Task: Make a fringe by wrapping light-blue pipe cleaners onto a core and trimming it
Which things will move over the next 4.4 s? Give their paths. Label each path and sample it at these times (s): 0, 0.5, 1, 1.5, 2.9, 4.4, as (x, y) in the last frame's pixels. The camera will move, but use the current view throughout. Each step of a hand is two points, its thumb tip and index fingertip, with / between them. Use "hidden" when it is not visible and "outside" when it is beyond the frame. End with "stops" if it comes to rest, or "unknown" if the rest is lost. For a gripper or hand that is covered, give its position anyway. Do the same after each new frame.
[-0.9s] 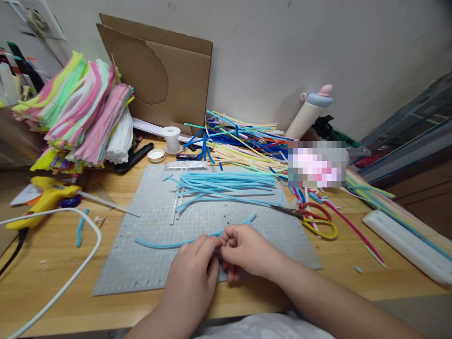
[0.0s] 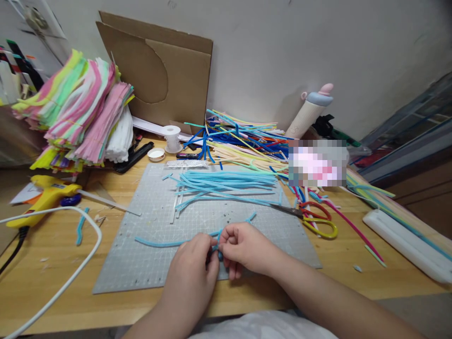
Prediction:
light-blue pipe cleaner fringe: (220, 250) (220, 251) (226, 249) (237, 245) (223, 252) (232, 263)
left hand: (212, 254)/(217, 256) (211, 252)/(217, 254) (215, 243)/(216, 251) (218, 229)/(220, 233) (214, 242)/(216, 248) (219, 244)/(221, 250)
right hand: (223, 254)/(220, 251) (226, 255)/(220, 250) (224, 247)/(223, 245) (227, 230)/(231, 240) (228, 248)/(229, 251) (228, 245)/(229, 249)

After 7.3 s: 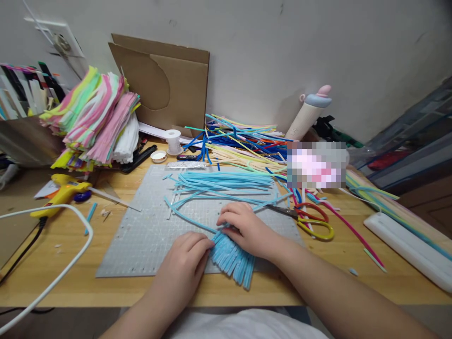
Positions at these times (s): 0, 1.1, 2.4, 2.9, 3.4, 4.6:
light-blue pipe cleaner fringe: (233, 257) (236, 257) (232, 182) (220, 154) (219, 202) (208, 213)
left hand: (208, 252)/(216, 248) (227, 255)/(225, 231) (209, 171)/(203, 172) (231, 181)/(235, 177) (226, 203)/(221, 193) (217, 198)/(209, 197)
right hand: (224, 229)/(219, 227) (231, 235)/(224, 235) (305, 210)/(293, 216) (237, 157)/(236, 172) (227, 200)/(225, 204) (215, 210)/(215, 218)

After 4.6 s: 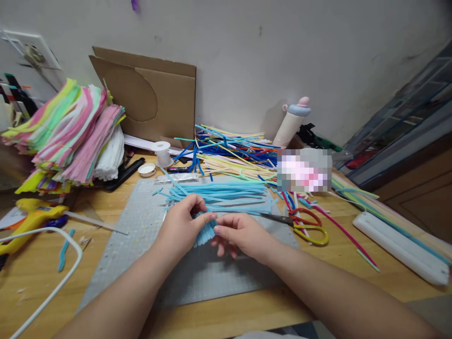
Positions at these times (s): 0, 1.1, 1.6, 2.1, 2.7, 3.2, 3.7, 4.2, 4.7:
left hand: (213, 213)/(204, 213) (215, 213)/(210, 216) (211, 207)/(207, 211) (211, 204)/(205, 208) (212, 207)/(206, 211) (212, 209)/(208, 207) (212, 210)/(212, 209) (216, 216)/(214, 218) (216, 222)/(216, 224)
right hand: (212, 229)/(213, 236) (216, 221)/(213, 229) (216, 224)/(216, 230) (217, 224)/(219, 228) (216, 218)/(217, 223) (211, 228)/(215, 236) (211, 228)/(216, 237) (213, 232)/(219, 243) (225, 225)/(216, 223)

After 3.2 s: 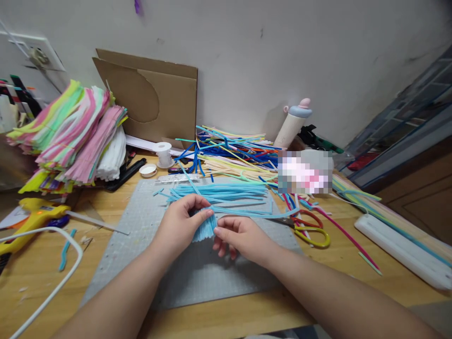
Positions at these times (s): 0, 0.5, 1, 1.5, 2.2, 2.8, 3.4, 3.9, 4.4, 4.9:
light-blue pipe cleaner fringe: (204, 230) (204, 229) (204, 236) (206, 241) (211, 260) (216, 257) (213, 259) (199, 254) (197, 256) (193, 254)
left hand: (213, 210)/(208, 208) (212, 211)/(212, 210) (216, 217)/(214, 219) (217, 223)/(217, 225) (212, 243)/(220, 245) (227, 263)/(220, 243) (217, 268)/(218, 243) (212, 280)/(221, 262) (213, 281)/(219, 263) (211, 281)/(221, 268)
right hand: (211, 229)/(216, 237) (211, 229)/(216, 238) (213, 233)/(219, 244) (225, 226)/(216, 224) (225, 244)/(224, 248) (221, 246)/(222, 247) (223, 244)/(222, 247) (222, 246)/(222, 247) (224, 265)/(223, 264) (225, 250)/(220, 253)

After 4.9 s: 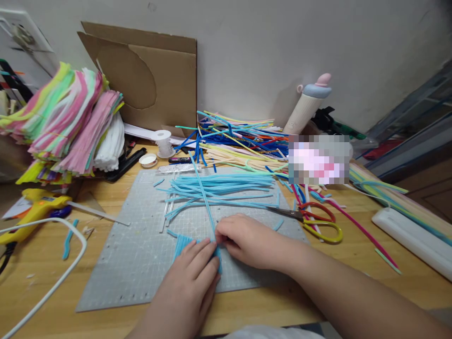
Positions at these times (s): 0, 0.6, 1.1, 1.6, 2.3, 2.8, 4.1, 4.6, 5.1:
light-blue pipe cleaner fringe: (194, 247) (192, 245) (189, 246) (187, 246) (187, 247) (185, 248) stops
right hand: (227, 244)/(221, 247) (221, 243)/(216, 245) (222, 242)/(215, 243) (217, 234)/(215, 230) (216, 232)/(211, 229) (222, 242)/(211, 238) (217, 240)/(215, 240) (218, 237)/(219, 237) (215, 236)/(218, 236)

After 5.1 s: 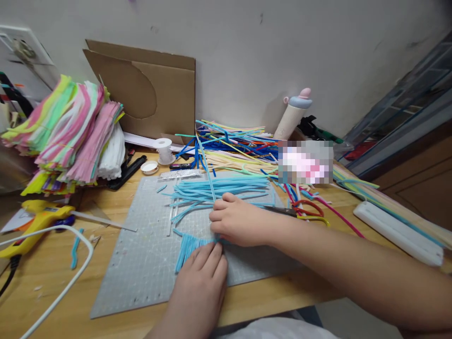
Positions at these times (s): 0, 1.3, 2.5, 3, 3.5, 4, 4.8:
left hand: (220, 269)/(228, 256) (218, 272)/(228, 255) (219, 271)/(229, 254) (220, 271)/(229, 256) (220, 275)/(228, 260) (216, 276)/(224, 266) (216, 275)/(227, 261)
right hand: (221, 235)/(224, 234) (217, 233)/(216, 242) (228, 247)/(217, 239) (229, 249)/(216, 245) (229, 255)/(218, 253) (230, 259)/(219, 257) (232, 260)/(216, 258)

